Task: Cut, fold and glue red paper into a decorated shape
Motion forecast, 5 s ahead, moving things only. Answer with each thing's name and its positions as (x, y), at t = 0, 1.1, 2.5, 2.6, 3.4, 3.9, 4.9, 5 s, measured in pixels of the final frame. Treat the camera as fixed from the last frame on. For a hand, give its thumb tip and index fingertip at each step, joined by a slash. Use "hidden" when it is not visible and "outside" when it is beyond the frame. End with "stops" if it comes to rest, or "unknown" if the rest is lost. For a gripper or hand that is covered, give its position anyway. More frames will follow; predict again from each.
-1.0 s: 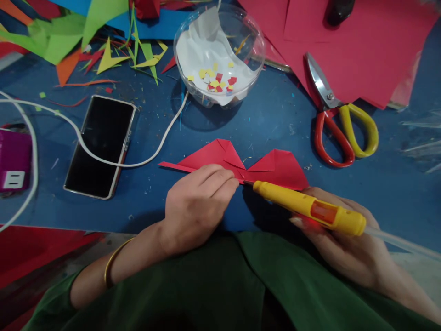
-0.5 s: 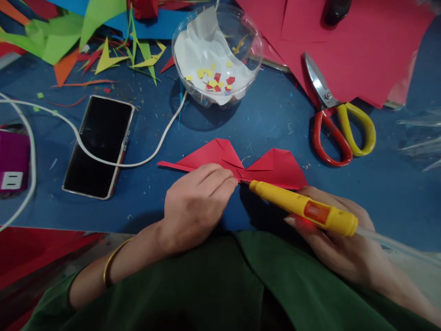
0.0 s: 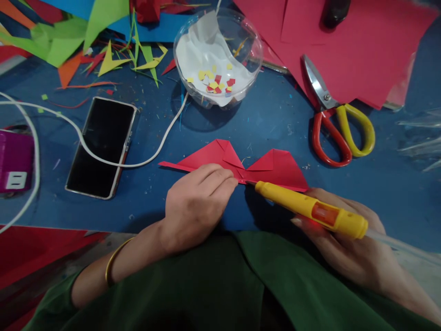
yellow hot glue gun: (315, 210) (341, 215) outside stops
folded red paper shape: (243, 169) (253, 168) (247, 168) stops
left hand: (231, 182)/(235, 183) (237, 175)/(237, 178) (234, 193)/(238, 178) (234, 193)/(238, 178) (249, 213)/(245, 175) (250, 215)/(247, 174) (252, 220)/(248, 175) (252, 220)/(248, 174)
right hand: (293, 215)/(306, 221) (322, 225)/(323, 220) (255, 202)/(248, 182) (254, 202)/(250, 182) (260, 201)/(252, 182) (258, 199)/(254, 174) (262, 201)/(283, 154) (259, 200)/(284, 150)

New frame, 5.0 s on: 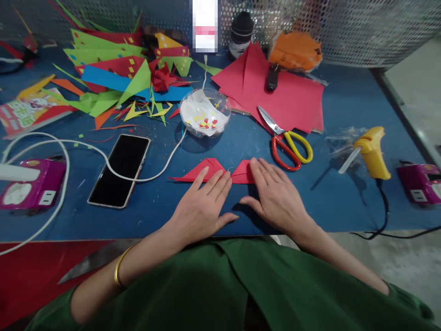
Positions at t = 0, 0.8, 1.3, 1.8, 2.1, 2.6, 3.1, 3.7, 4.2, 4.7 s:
yellow hot glue gun: (372, 150) (372, 150) (372, 150) (372, 150) (372, 150) (372, 150) (372, 150) (372, 150) (372, 143) (349, 168)
folded red paper shape: (233, 176) (233, 174) (231, 176) (232, 176) (231, 176) (229, 174) (229, 172) (230, 163) (230, 164) (226, 166)
left hand: (239, 214)/(233, 180) (237, 213)/(233, 180) (232, 210)/(225, 182) (236, 212)/(231, 185) (234, 216)/(227, 185) (235, 214)/(232, 184) (236, 205)/(234, 183) (249, 181)/(251, 179) (253, 181)/(250, 184) (248, 182)/(250, 182)
right hand: (242, 197)/(255, 161) (228, 223)/(232, 182) (233, 220)/(238, 182) (237, 220)/(244, 182) (241, 219)/(251, 182) (231, 217)/(237, 182) (268, 193)/(270, 173) (341, 165)/(363, 148) (357, 158)/(376, 155) unknown

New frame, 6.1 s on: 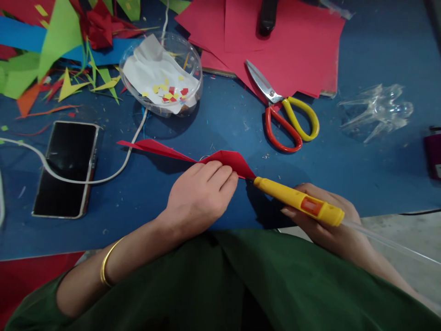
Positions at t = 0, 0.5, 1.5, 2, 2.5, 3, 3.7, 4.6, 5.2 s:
yellow hot glue gun: (302, 202) (305, 204) (311, 206) (303, 203) (310, 206) (328, 202) (422, 101) (428, 109) (428, 109)
folded red paper shape: (201, 160) (201, 160) (201, 159) (201, 159) (201, 159) (200, 158) (195, 152) (198, 159) (198, 159)
left hand: (232, 180)/(234, 175) (232, 181)/(234, 175) (232, 180)/(234, 175) (234, 181)/(235, 175) (232, 179)/(234, 176) (229, 177)/(234, 175) (231, 167)/(233, 169) (241, 190)/(243, 173) (243, 194)/(243, 175)
right hand: (281, 206)/(290, 208) (282, 207)/(293, 208) (287, 210)/(299, 212) (281, 207)/(293, 208) (287, 209)/(299, 211) (300, 212)/(299, 200) (390, 124)/(400, 117) (253, 197)/(251, 175) (252, 205)/(252, 175)

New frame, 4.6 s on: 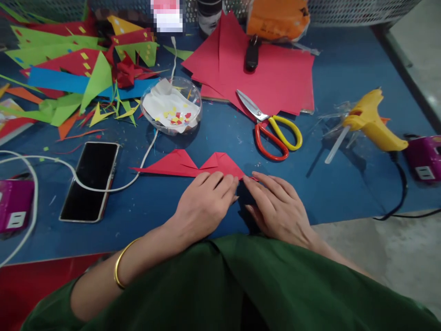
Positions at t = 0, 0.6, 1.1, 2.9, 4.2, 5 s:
yellow hot glue gun: (371, 121) (371, 121) (371, 121) (282, 193) (208, 201) (204, 208)
folded red paper shape: (199, 168) (200, 169) (196, 169) (214, 176) (204, 173) (210, 178)
left hand: (237, 194)/(238, 180) (239, 198)/(239, 181) (218, 196)/(219, 179) (162, 205)/(171, 200) (169, 213)/(174, 202) (169, 213)/(174, 201)
right hand: (248, 201)/(245, 181) (247, 207)/(245, 180) (249, 199)/(244, 179) (240, 207)/(238, 191) (193, 213)/(210, 211) (190, 218)/(208, 216)

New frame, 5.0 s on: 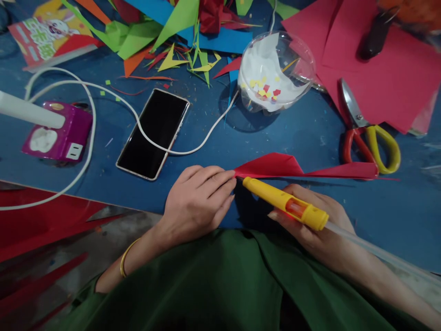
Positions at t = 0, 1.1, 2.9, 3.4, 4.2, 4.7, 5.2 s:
yellow hot glue gun: (288, 203) (292, 203) hidden outside outside stops
left hand: (231, 193)/(237, 182) (230, 193)/(239, 182) (229, 186)/(238, 179) (233, 180)/(236, 178) (234, 175)/(235, 166) (234, 176)/(233, 172) (234, 173)/(231, 177)

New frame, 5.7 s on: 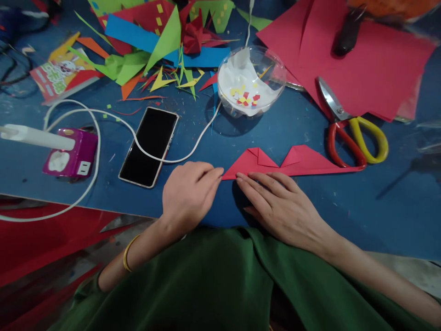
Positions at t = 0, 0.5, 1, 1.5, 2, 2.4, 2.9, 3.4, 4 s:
folded red paper shape: (280, 166) (281, 167) (280, 167) (282, 166) (284, 168) (285, 167) (282, 166) (284, 168) (288, 182)
left hand: (220, 178)/(223, 173) (239, 205)/(231, 177) (244, 214)/(230, 178) (253, 217)/(246, 179) (249, 220)/(236, 176) (257, 221)/(247, 176) (263, 225)/(254, 179) (234, 211)/(224, 174) (273, 184)/(273, 177)
right hand: (246, 205)/(238, 181) (247, 206)/(239, 184) (258, 204)/(249, 182) (259, 204)/(250, 181) (259, 205)/(252, 180) (267, 207)/(265, 179) (285, 204)/(295, 174) (327, 184)/(319, 166) (318, 195)/(300, 185)

